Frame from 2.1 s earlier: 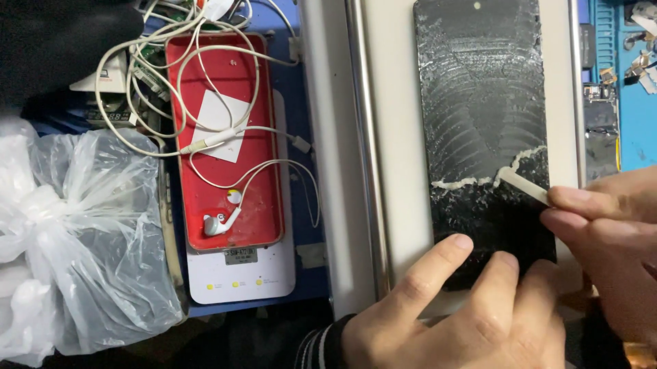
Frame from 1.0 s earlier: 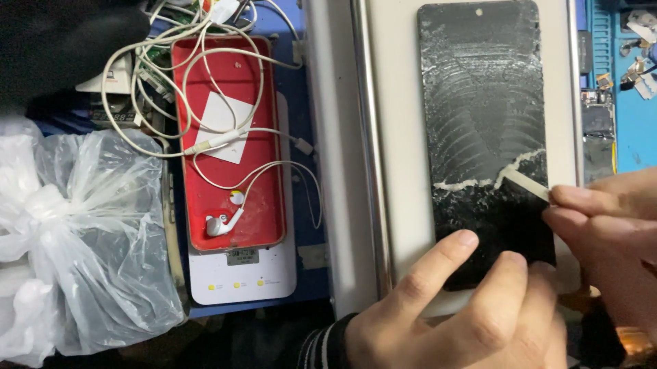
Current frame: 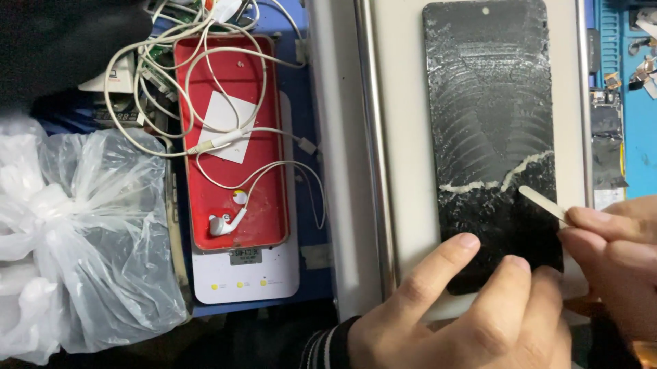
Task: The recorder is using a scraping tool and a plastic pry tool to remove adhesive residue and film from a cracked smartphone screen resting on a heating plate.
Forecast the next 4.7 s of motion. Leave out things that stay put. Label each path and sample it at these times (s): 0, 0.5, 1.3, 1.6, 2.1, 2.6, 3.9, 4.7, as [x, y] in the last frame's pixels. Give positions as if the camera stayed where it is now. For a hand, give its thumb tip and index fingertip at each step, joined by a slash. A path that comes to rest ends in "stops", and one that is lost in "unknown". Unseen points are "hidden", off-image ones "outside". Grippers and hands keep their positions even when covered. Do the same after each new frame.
thin metal scraping tool: [550, 207] [537, 201] [531, 189] [542, 209] [539, 213] [538, 207] [515, 189] [537, 205]
left hand: [559, 283]/[558, 286] [554, 276]/[555, 281] [561, 288]/[554, 283] [566, 289]/[557, 290] [560, 283]/[556, 282] [563, 283]/[558, 285] [565, 296]/[561, 288] [563, 283]/[561, 280]
right hand: [571, 232]/[582, 235] [565, 254]/[563, 246] [553, 219]/[548, 246] [565, 245]/[554, 238] [558, 222]/[538, 234] [572, 241]/[550, 259] [536, 230]/[548, 255] [578, 248]/[564, 271]

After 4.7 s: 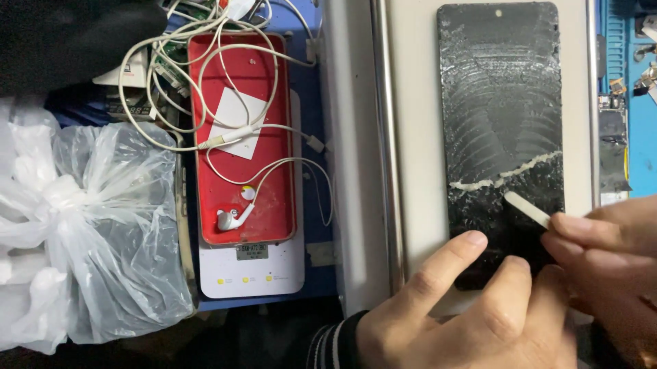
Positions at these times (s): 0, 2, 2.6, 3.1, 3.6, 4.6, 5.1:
thin metal scraping tool: [534, 213] [518, 197] [517, 192] [515, 190] [509, 189] [522, 200] [531, 203]
left hand: [563, 290]/[560, 287] [556, 296]/[551, 298] [559, 296]/[555, 292] [558, 294]/[552, 291] [554, 294]/[553, 290] [558, 309]/[557, 304] [565, 311]/[562, 301]
right hand: [573, 256]/[559, 278] [544, 237]/[552, 237] [542, 233]/[553, 249] [544, 219]/[545, 256] [537, 229]/[545, 251] [531, 248]/[545, 247] [536, 247]/[551, 258]

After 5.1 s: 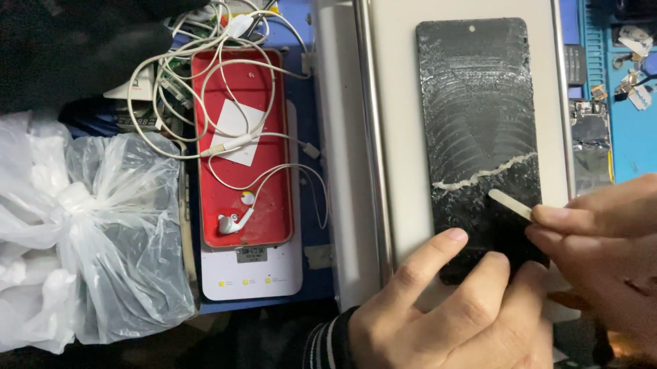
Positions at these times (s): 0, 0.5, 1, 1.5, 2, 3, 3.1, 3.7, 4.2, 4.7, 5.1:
thin metal scraping tool: [517, 207] [505, 197] [593, 192] [540, 213] [524, 209] [520, 219] [510, 199] [521, 218] [513, 210] [505, 190] [522, 216]
left hand: [546, 302]/[544, 293] [538, 291]/[539, 289] [540, 285]/[537, 288] [532, 280]/[539, 278] [535, 280]/[541, 283] [537, 285]/[543, 283] [537, 284]/[543, 279] [533, 281]/[533, 279] [534, 280]/[534, 279] [535, 288]/[539, 282] [538, 286]/[538, 286]
right hand: [524, 248]/[539, 258] [521, 243]/[532, 252] [595, 238]/[597, 217] [544, 269]/[563, 242] [531, 256]/[541, 253] [523, 265]/[526, 259] [523, 254]/[525, 245] [522, 246]/[532, 256] [516, 250]/[526, 263] [519, 251]/[540, 252] [542, 235]/[544, 224]

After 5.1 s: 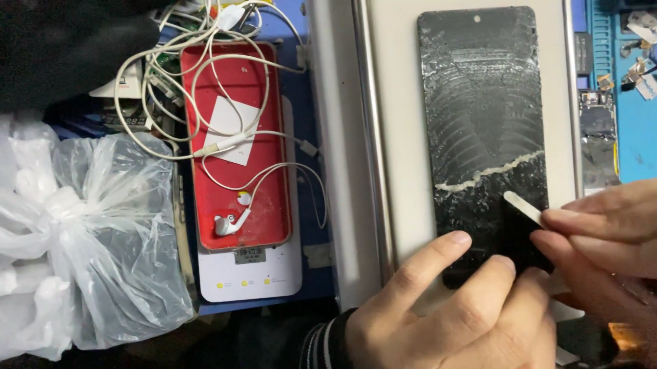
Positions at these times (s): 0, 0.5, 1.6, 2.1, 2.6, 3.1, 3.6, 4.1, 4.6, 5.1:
thin metal scraping tool: [529, 210] [529, 204] [521, 190] [520, 207] [520, 203] [506, 193] [499, 184] [498, 181] [498, 176] [491, 180]
left hand: [552, 292]/[552, 292] [550, 298]/[555, 298] [542, 298]/[546, 298] [545, 302]/[549, 298] [542, 297]/[549, 300] [540, 297]/[541, 298] [538, 293]/[540, 296] [536, 306]/[556, 301] [534, 308]/[546, 304] [526, 309]/[535, 308]
right hand: [550, 229]/[553, 218] [533, 269]/[537, 249] [527, 246]/[537, 235] [530, 219]/[548, 212] [518, 243]/[532, 255] [516, 255]/[526, 256] [509, 224]/[527, 244] [519, 217]/[540, 223] [525, 217]/[536, 209] [517, 216]/[528, 215]

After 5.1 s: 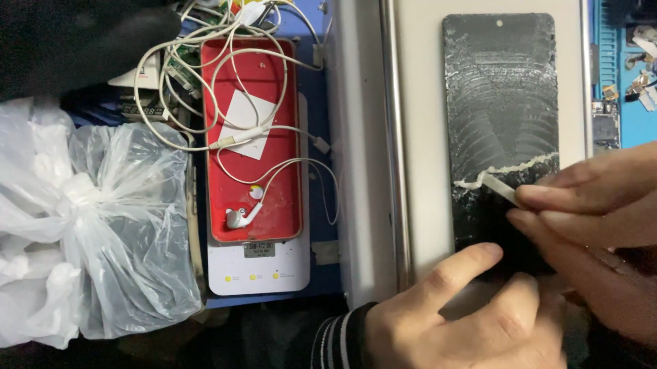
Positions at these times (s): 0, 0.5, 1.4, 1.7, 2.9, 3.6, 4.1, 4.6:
thin metal scraping tool: [504, 190] [507, 189] [511, 196] [519, 205] [516, 190] [506, 182] [504, 184] [515, 189]
left hand: [547, 311]/[555, 310] [550, 304]/[561, 302] [548, 301]/[563, 300] [552, 301]/[562, 302] [547, 298]/[560, 300] [550, 301]/[552, 306] [548, 307]/[551, 309] [549, 296]/[558, 301]
right hand: [529, 226]/[540, 225] [529, 222]/[551, 233] [527, 230]/[560, 241] [530, 233]/[543, 240] [532, 229]/[557, 236] [521, 230]/[535, 227] [521, 218]/[541, 233] [526, 225]/[545, 237]

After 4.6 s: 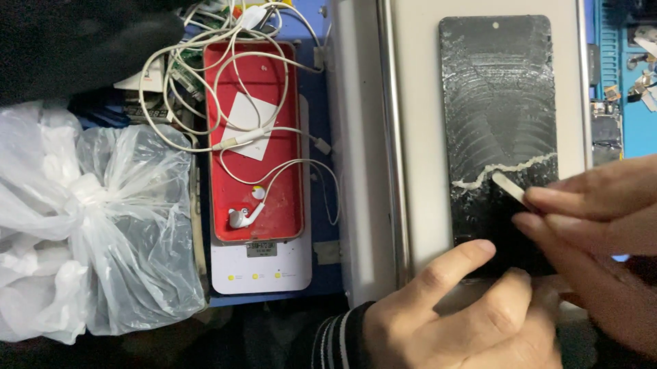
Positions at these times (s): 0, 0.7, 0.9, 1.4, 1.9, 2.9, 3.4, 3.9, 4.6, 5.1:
left hand: [547, 295]/[555, 301] [547, 301]/[551, 305] [540, 298]/[556, 298] [541, 301]/[544, 306] [535, 306]/[549, 307] [535, 307]/[553, 300] [533, 304]/[548, 293] [531, 303]/[547, 294] [536, 298]/[555, 292] [536, 307]/[548, 304]
right hand: [525, 226]/[544, 238] [531, 237]/[536, 231] [523, 238]/[534, 237] [525, 235]/[536, 229] [532, 231]/[541, 224] [538, 232]/[543, 227] [529, 219]/[545, 227] [530, 221]/[540, 222] [527, 223]/[540, 229] [530, 220]/[538, 221]

